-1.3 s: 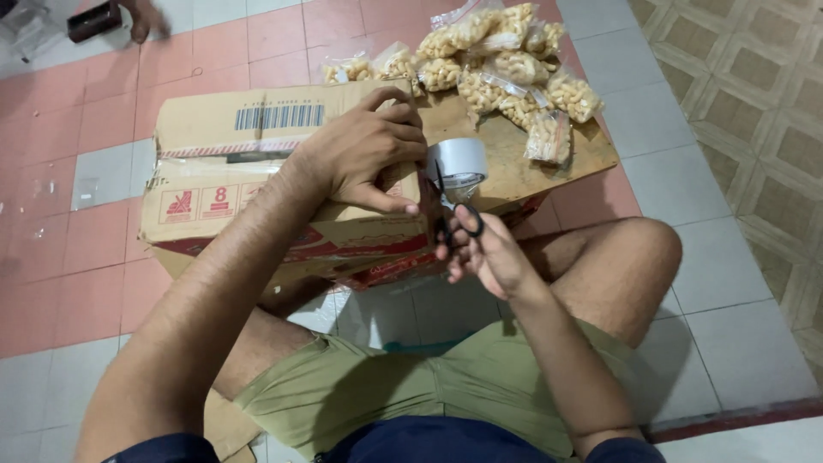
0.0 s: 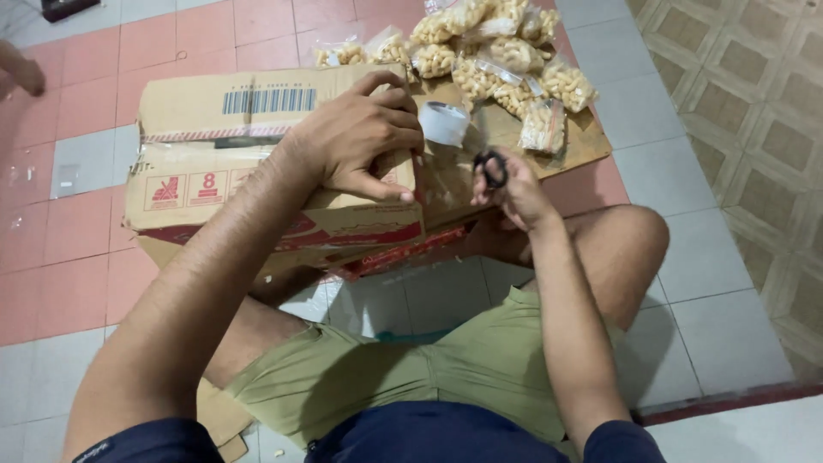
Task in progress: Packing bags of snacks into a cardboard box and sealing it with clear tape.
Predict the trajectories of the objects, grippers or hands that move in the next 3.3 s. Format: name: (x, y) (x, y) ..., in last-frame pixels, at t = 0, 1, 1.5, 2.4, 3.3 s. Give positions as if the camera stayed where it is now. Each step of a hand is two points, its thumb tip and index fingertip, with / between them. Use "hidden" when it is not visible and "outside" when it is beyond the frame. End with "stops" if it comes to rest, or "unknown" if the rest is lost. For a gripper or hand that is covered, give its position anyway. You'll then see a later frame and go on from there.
cardboard box with red print and barcode: (273, 157) (271, 158) (266, 158) (276, 172) (274, 176)
black-handled scissors: (487, 161) (496, 151) (493, 149) (490, 159) (445, 170)
left hand: (407, 204)/(416, 151) (412, 204)/(440, 145) (411, 203)/(409, 166) (365, 233)/(320, 132) (168, 245)/(180, 222)
right hand: (488, 165)/(477, 157) (496, 160)/(504, 160) (494, 162)/(502, 161) (488, 169)/(497, 164) (427, 191)/(407, 182)

